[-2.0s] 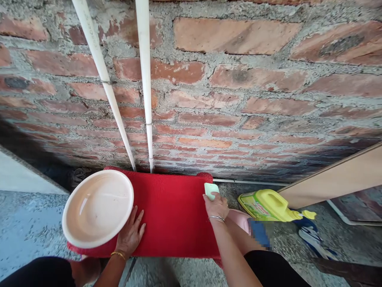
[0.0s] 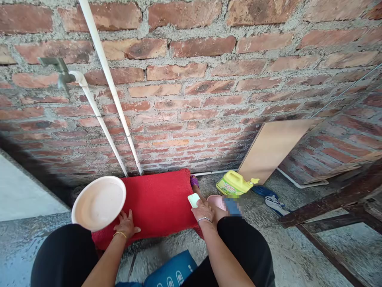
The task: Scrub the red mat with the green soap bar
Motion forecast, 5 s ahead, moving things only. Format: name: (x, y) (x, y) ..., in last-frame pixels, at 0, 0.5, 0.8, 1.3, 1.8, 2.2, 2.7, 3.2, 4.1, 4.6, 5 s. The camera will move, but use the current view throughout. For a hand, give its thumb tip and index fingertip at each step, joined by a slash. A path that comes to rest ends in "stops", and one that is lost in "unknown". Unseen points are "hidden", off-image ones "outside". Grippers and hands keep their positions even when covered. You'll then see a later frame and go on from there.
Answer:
green soap bar: (195, 201) (198, 210) (177, 215) (173, 203) (194, 197) (191, 198) (175, 202) (161, 202) (162, 219) (164, 220) (140, 228)
left hand: (137, 229)/(130, 210) (137, 228)/(130, 210) (137, 228)/(130, 209) (137, 227)/(130, 209) (136, 226)/(130, 209) (136, 226)/(130, 209) (136, 227)/(130, 209) (135, 226)/(130, 208) (137, 227)/(130, 209) (125, 226)/(128, 212) (120, 224)/(125, 213)
right hand: (195, 209)/(197, 204) (198, 218)/(198, 211) (185, 212)/(190, 209) (173, 213)/(174, 207) (191, 201)/(195, 198) (187, 202)/(191, 199) (174, 210)/(176, 204) (161, 211)/(162, 205) (167, 231)/(165, 223) (168, 233)/(167, 223) (147, 239)/(145, 229)

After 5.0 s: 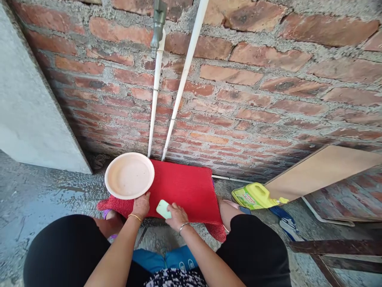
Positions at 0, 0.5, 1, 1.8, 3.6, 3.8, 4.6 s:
green soap bar: (164, 210) (161, 202) (185, 196) (171, 185) (205, 180) (192, 176) (214, 186)
left hand: (145, 201)/(149, 192) (150, 198)/(154, 191) (157, 200)/(156, 191) (158, 195)/(156, 186) stops
right hand: (171, 221)/(168, 212) (164, 213)/(165, 205) (176, 201)/(179, 197) (172, 192)/(173, 188) (196, 181)/(198, 180) (186, 178)/(189, 178) (208, 186)/(212, 188)

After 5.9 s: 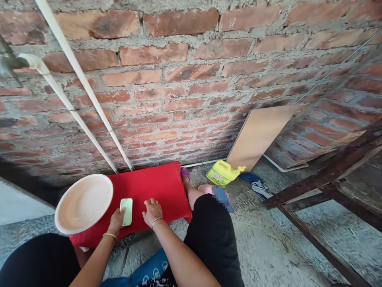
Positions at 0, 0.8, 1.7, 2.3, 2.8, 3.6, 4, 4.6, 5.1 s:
green soap bar: (126, 211) (115, 210) (138, 199) (145, 191) (153, 199) (128, 210) (159, 222) (132, 241) (140, 202)
left hand: (122, 208)/(124, 211) (120, 213)/(113, 207) (143, 203)/(137, 195) (150, 196)/(144, 188) (156, 206)/(151, 196) (134, 215)/(127, 207) (158, 235)/(156, 219) (128, 248)/(131, 241) (123, 216)/(123, 204)
right hand: (143, 212)/(144, 203) (155, 203)/(155, 200) (162, 198)/(162, 198) (166, 196)/(165, 195) (167, 196)/(166, 195) (165, 197)/(165, 196) (156, 197)/(157, 196) (133, 255)/(131, 239) (135, 207)/(142, 200)

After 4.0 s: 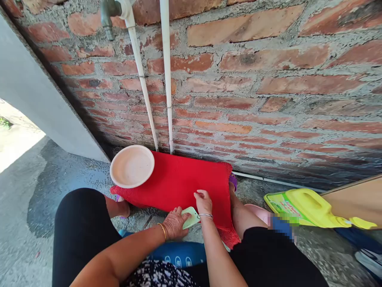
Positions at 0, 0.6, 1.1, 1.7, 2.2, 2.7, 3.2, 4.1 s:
green soap bar: (190, 218) (162, 221) (175, 189) (190, 190) (202, 195) (209, 198) (188, 195) (188, 192)
left hand: (186, 229)/(187, 213) (158, 225)/(161, 221) (156, 192)/(158, 182) (159, 190)/(159, 180) unknown
right hand: (194, 193)/(194, 192) (161, 234)/(161, 218) (170, 191)/(177, 187) (182, 193)/(190, 188) (195, 196)/(202, 192) (201, 199)/(210, 196) (182, 203)/(191, 192) (184, 200)/(189, 190)

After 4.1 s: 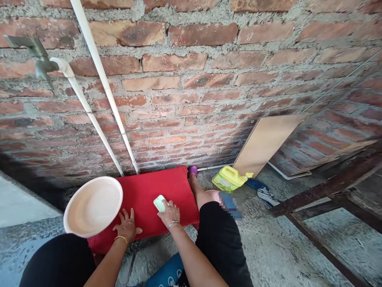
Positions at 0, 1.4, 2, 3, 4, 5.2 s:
green soap bar: (161, 204) (159, 199) (181, 197) (170, 205) (175, 208) (190, 205)
right hand: (159, 213)/(161, 202) (156, 208)/(160, 198) (177, 200)/(183, 195) (170, 213)/(173, 203) (173, 215)/(178, 204) (185, 211)/(191, 202)

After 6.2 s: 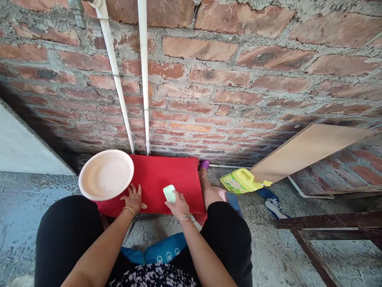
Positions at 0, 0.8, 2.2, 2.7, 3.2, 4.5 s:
green soap bar: (170, 195) (201, 195) (152, 179) (147, 179) (141, 180) (190, 175)
left hand: (146, 205)/(140, 185) (145, 205)/(140, 185) (131, 207)/(124, 194) stops
right hand: (168, 202)/(172, 191) (194, 194)/(202, 195) (153, 184)/(157, 180) unknown

